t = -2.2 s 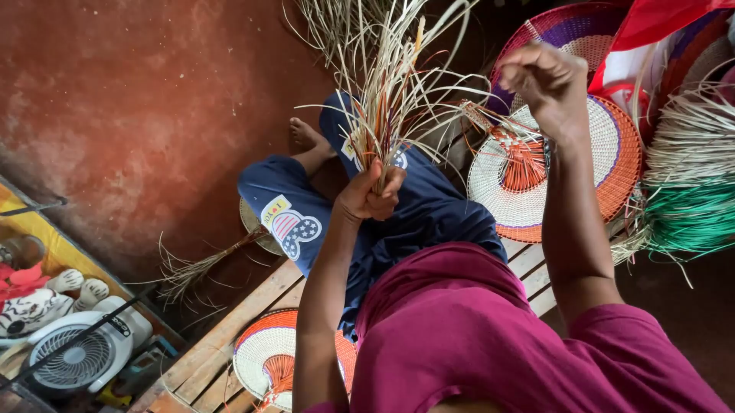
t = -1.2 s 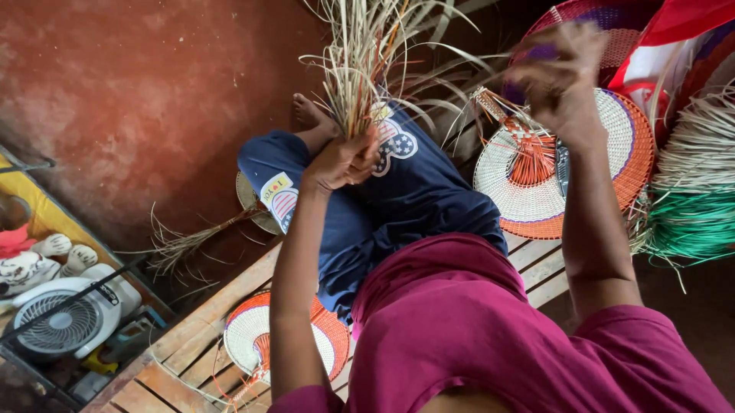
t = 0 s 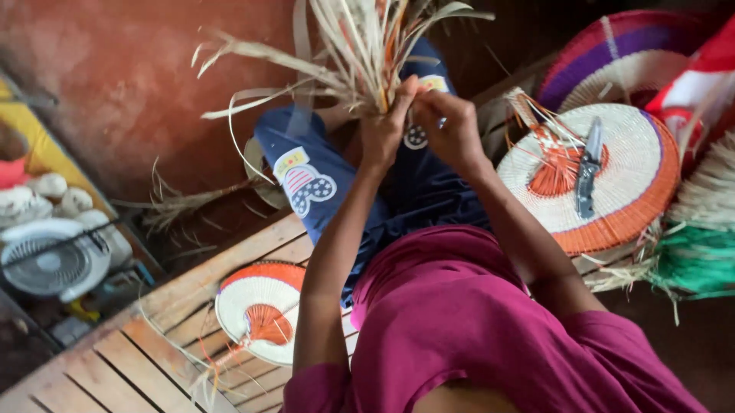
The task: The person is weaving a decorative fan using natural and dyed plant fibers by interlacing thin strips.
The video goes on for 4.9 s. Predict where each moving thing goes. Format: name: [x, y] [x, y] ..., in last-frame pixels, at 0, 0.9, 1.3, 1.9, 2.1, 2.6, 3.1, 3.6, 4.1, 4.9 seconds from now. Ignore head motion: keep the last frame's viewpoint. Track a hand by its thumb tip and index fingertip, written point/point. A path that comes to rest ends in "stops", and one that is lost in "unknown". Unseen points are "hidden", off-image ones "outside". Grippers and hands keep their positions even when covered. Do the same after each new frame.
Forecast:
bundle of pale and orange fiber strips: [370, 55] [293, 55] [384, 72] [299, 90] [247, 101] [130, 138] [328, 72] [359, 80] [315, 62] hidden
single pale fiber strip: hidden hidden hidden [398, 67] [403, 110] [360, 55] [388, 68] [423, 85] [443, 46] [350, 102]
left hand: [421, 81]/[397, 68] [327, 71]/[338, 78] [422, 129]/[428, 121] [369, 112]/[391, 140] [345, 117]/[356, 146] [253, 142]/[237, 123] [392, 120]/[369, 95] [390, 116]/[367, 73] [335, 81]/[335, 100] [384, 134]/[387, 121]
right hand: [419, 107]/[415, 106] [486, 106]/[480, 109] [432, 137]/[423, 151] [401, 123]/[403, 129] [457, 90]/[450, 98] [514, 80]/[503, 75] [385, 120]/[379, 123] [399, 112]/[402, 130] [473, 95]/[465, 109] [396, 141]/[390, 147]

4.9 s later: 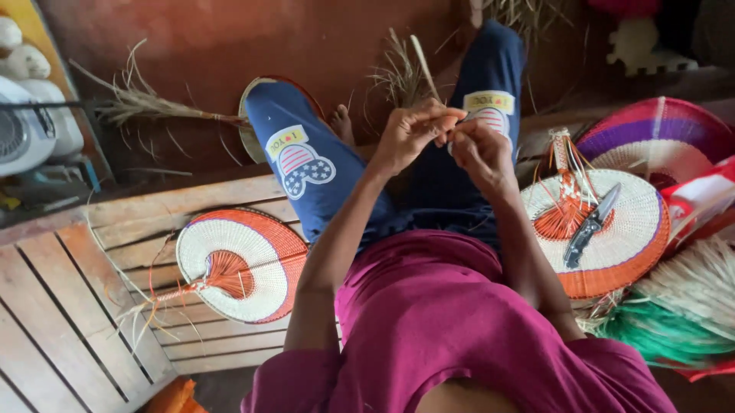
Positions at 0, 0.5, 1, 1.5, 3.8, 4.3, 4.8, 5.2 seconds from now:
single pale fiber strip: [428, 76] [516, 106] [535, 89] [551, 106] [192, 336] [246, 265] [250, 236] [321, 166]
folding knife with black handle: [591, 225] [591, 225] [601, 214] [612, 228] [675, 131] [657, 132] stops
left hand: [453, 123]/[460, 111] [515, 156]/[522, 149] [540, 142]/[542, 138] [559, 137]/[557, 136] [214, 316]/[210, 315] [249, 270]/[243, 271] [276, 236]/[282, 232] [198, 289]/[202, 281]
right hand: [457, 135]/[448, 138] [527, 168]/[511, 170] [584, 206]/[624, 204] [623, 225]/[604, 226] [676, 108]/[674, 106] [700, 84]/[690, 68] [334, 185]/[319, 172] [291, 187]/[293, 190]

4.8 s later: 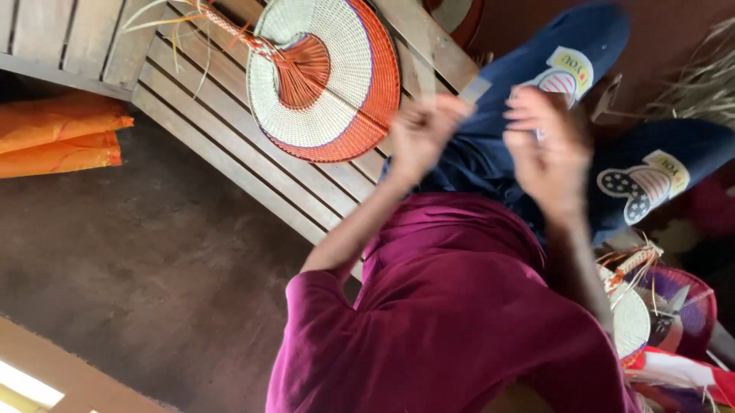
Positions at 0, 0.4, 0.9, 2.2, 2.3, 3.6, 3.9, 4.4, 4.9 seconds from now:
single pale fiber strip: [427, 80] [605, 105] [621, 104] outside outside outside outside outside outside
unfinished orange and white woven fan: [315, 76] [315, 76] [325, 64] [655, 223] [655, 218] outside outside outside [723, 196]
left hand: [451, 107]/[455, 110] [250, 60]/[259, 58] [255, 3]/[259, 16] outside outside outside outside outside outside
right hand: [532, 125]/[534, 101] [545, 89]/[526, 91] [609, 127]/[591, 122] outside outside outside outside outside outside

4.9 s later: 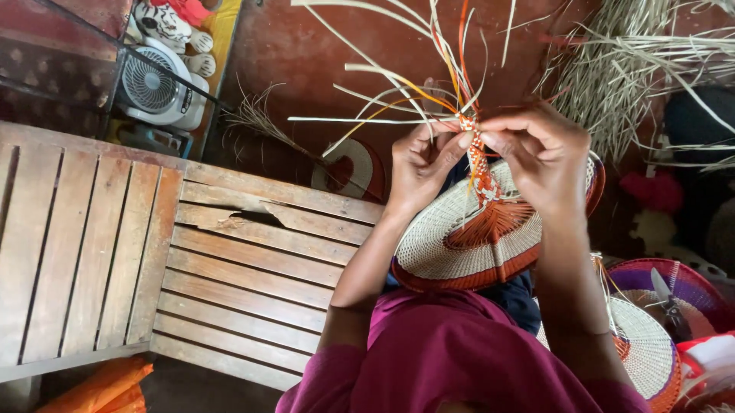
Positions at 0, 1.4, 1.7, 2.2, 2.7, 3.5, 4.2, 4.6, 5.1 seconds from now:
single pale fiber strip: [377, 65] [385, 77] [375, 77] [386, 80] [345, 104] [347, 110] [498, 73] [507, 62] [500, 65]
left hand: [468, 141]/[462, 125] [466, 138]/[458, 126] [465, 139]/[459, 127] [463, 135]/[458, 124] [402, 133]/[444, 139] [425, 178]/[466, 150] [479, 157]/[452, 105] [482, 150]/[459, 104] [477, 148]/[475, 91]
right hand: [484, 133]/[482, 131] [504, 139]/[475, 126] [494, 123]/[481, 127] [499, 120]/[475, 127] [472, 127]/[482, 116] [442, 177]/[436, 178] [497, 62]/[502, 62] [498, 69]/[504, 77] [497, 94]/[503, 99]

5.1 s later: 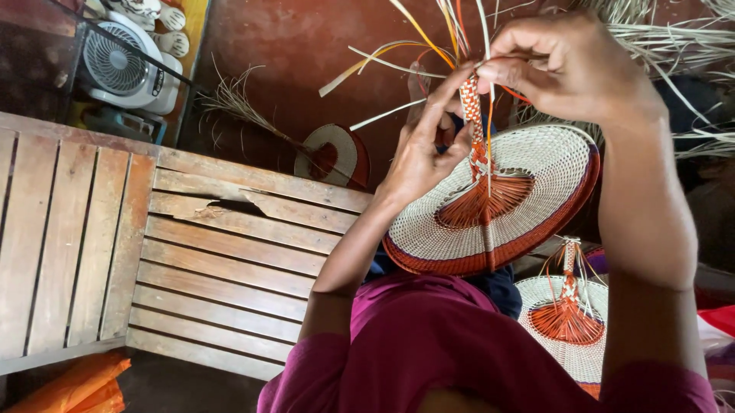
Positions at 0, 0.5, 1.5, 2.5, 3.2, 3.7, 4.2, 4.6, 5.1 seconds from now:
unfinished orange and white woven fan: [487, 201] [483, 199] [484, 199] [482, 199] [481, 199] [478, 205] [474, 200] stops
left hand: [461, 130]/[460, 69] [456, 129]/[463, 71] [461, 137]/[466, 131] [471, 130]/[455, 120] [462, 133]/[456, 80] [451, 101]/[452, 83] [449, 98]/[451, 77] stops
right hand: [483, 71]/[489, 76] [486, 67]/[494, 72] [464, 67]/[475, 67] [464, 82]/[474, 84] [460, 124]/[480, 99] [489, 71]/[503, 67] [459, 88]/[470, 92] [460, 129]/[463, 114] [484, 107]/[468, 91]

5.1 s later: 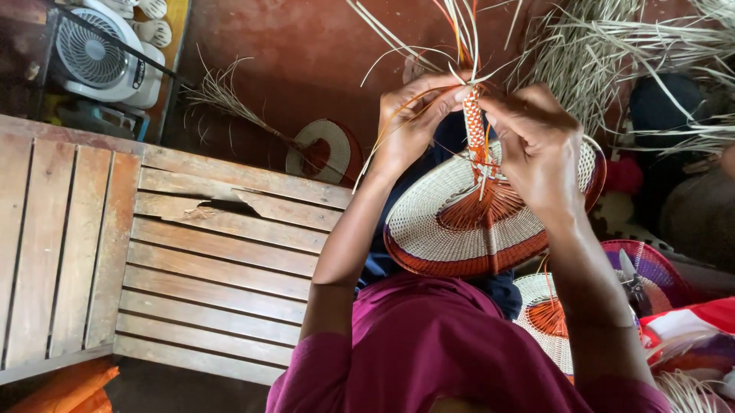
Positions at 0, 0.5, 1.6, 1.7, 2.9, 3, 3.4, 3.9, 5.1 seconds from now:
left hand: [461, 97]/[465, 78] [465, 98]/[467, 75] [463, 100]/[462, 81] [457, 101]/[455, 83] [443, 102]/[429, 105] [447, 108]/[447, 106] [453, 124]/[448, 110] [431, 110]/[424, 101] [431, 115]/[427, 105]
right hand: [499, 110]/[485, 94] [504, 114]/[485, 98] [505, 136]/[477, 103] [494, 122]/[477, 108] [481, 108]/[473, 107] [485, 106]/[474, 107] [471, 107]/[461, 104] [474, 117]/[453, 105] [480, 117]/[458, 110]

